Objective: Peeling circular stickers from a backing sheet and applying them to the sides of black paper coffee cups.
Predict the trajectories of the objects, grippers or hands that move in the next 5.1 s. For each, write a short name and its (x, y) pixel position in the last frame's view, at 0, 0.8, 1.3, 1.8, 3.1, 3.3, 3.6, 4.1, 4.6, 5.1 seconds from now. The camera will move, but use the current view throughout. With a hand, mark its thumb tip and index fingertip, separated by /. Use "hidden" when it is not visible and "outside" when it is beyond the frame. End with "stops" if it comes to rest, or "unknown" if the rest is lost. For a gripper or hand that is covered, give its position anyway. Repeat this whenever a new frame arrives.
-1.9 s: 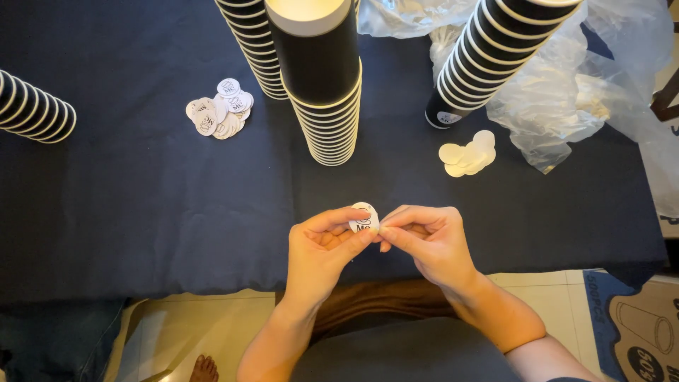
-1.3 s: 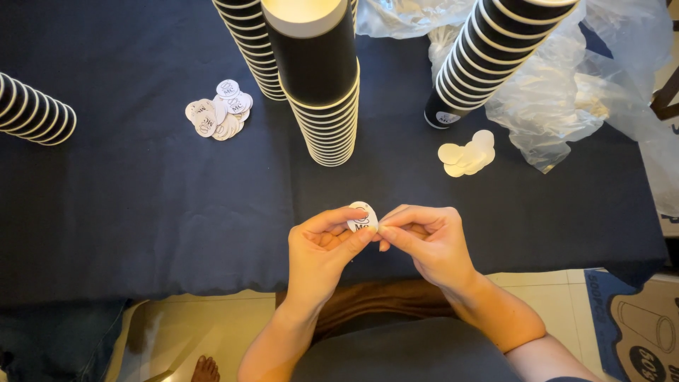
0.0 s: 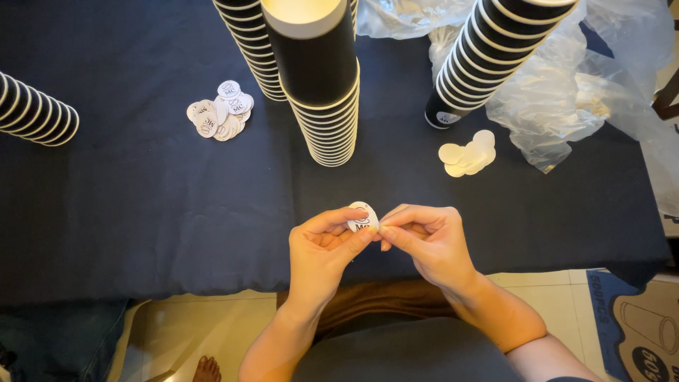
round white logo sticker: (363, 218) (378, 225) (378, 222) (334, 209) (387, 211) (398, 123) (394, 163) (387, 232) (381, 293) (409, 226)
round cream sticker backing: hidden (381, 226) (382, 224) (438, 159) (455, 157) hidden hidden hidden hidden hidden
black paper coffee cup: (313, 49) (313, 49) (313, 49) (313, 49) (313, 49) (313, 49) (309, 38) (384, 12) (378, 210) (367, 211)
left hand: (374, 234)/(366, 216) (388, 237)/(382, 213) (372, 228)/(379, 225) (318, 210)/(323, 210) (389, 222)/(375, 215) (353, 178)/(286, 120) (344, 92)/(274, 30) (351, 98)/(292, 36) (351, 209)/(366, 176) (377, 233)/(358, 179)
right hand: (381, 231)/(380, 233) (381, 229)/(382, 231) (387, 230)/(387, 230) (455, 165)/(453, 165) (393, 199)/(392, 197) (419, 106)/(425, 113) (261, 67)/outside (395, 37)/outside (414, 291)/(379, 268) (427, 224)/(426, 220)

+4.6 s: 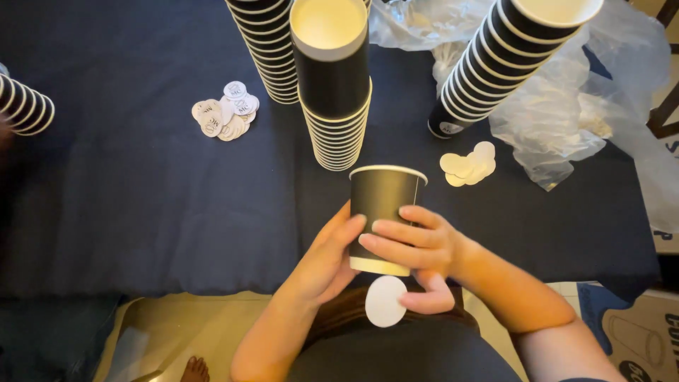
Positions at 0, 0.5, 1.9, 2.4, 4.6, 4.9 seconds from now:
round white logo sticker: (386, 301) (415, 235) (380, 230) (381, 228) hidden hidden
left hand: (357, 216)/(372, 183) (381, 241)/(364, 185) (359, 218)/(360, 183) (368, 226)/(356, 182) (364, 122)/(297, 62) (358, 120)/(315, 68)
right hand: (418, 300)/(385, 276) (433, 234)/(431, 230) (399, 228)/(421, 196) (404, 230)/(426, 193) unknown

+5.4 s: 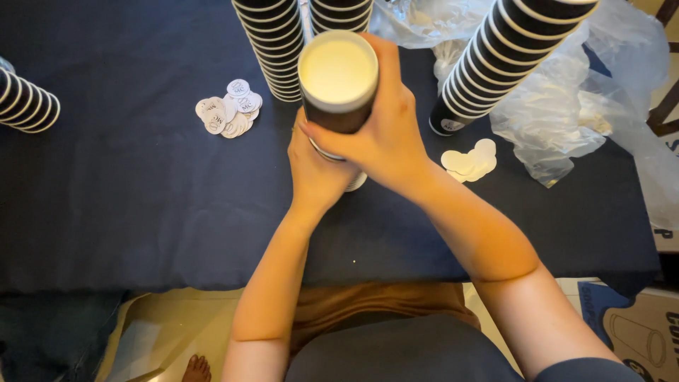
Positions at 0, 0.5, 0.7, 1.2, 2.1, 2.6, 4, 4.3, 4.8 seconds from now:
upside-down stack of black paper cups: (339, 119) (350, 146) (352, 145) (351, 145) (351, 144) (353, 134) (353, 128) stops
small bunch of round logo stickers: (212, 112) (212, 112) (212, 112) (214, 115) (220, 121) (288, 188) (369, 219) stops
left hand: (364, 144)/(323, 94) (308, 171)/(301, 98) (233, 121)/(207, 101) (252, 127)/(198, 88) (226, 135)/(206, 117) (299, 203)/(282, 191) (368, 247)/(343, 226) (359, 227)/(350, 228) (378, 250)/(372, 230)
right hand: (308, 123)/(358, 41) (327, 163)/(360, 64) (330, 165)/(370, 70) (330, 163)/(371, 71) (328, 177)/(387, 72) (346, 196)/(378, 122) (361, 232)/(360, 225) (374, 236)/(373, 228) (379, 250)/(377, 244)

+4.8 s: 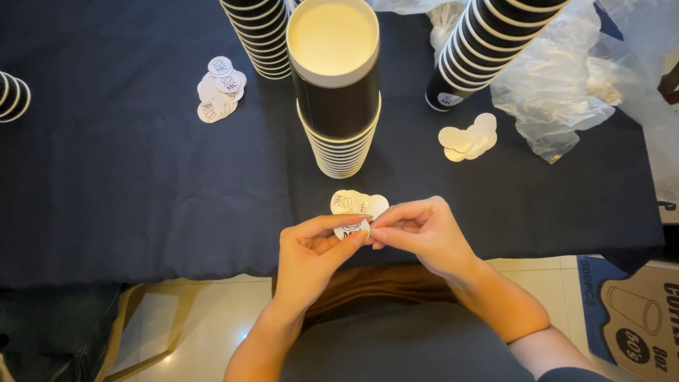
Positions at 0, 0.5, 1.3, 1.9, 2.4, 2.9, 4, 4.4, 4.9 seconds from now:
round white logo sticker: (352, 230) (354, 235) (354, 236) (355, 235) (355, 234) (367, 227) (370, 230) (369, 229) (357, 236)
left hand: (370, 237)/(364, 215) (371, 244)/(366, 221) (370, 245)/(364, 222) (369, 243)/(365, 220) (369, 241)/(366, 220) (374, 244)/(365, 231) (374, 250)/(369, 232) (369, 240)/(366, 229) (367, 244)/(357, 230)
right hand: (372, 236)/(369, 229) (375, 242)/(372, 235) (376, 241)/(371, 238) (377, 240)/(373, 238) (377, 240)/(373, 239) (377, 237)/(377, 238) (380, 240)/(379, 241) (378, 239)/(375, 241) (377, 243)/(371, 245)

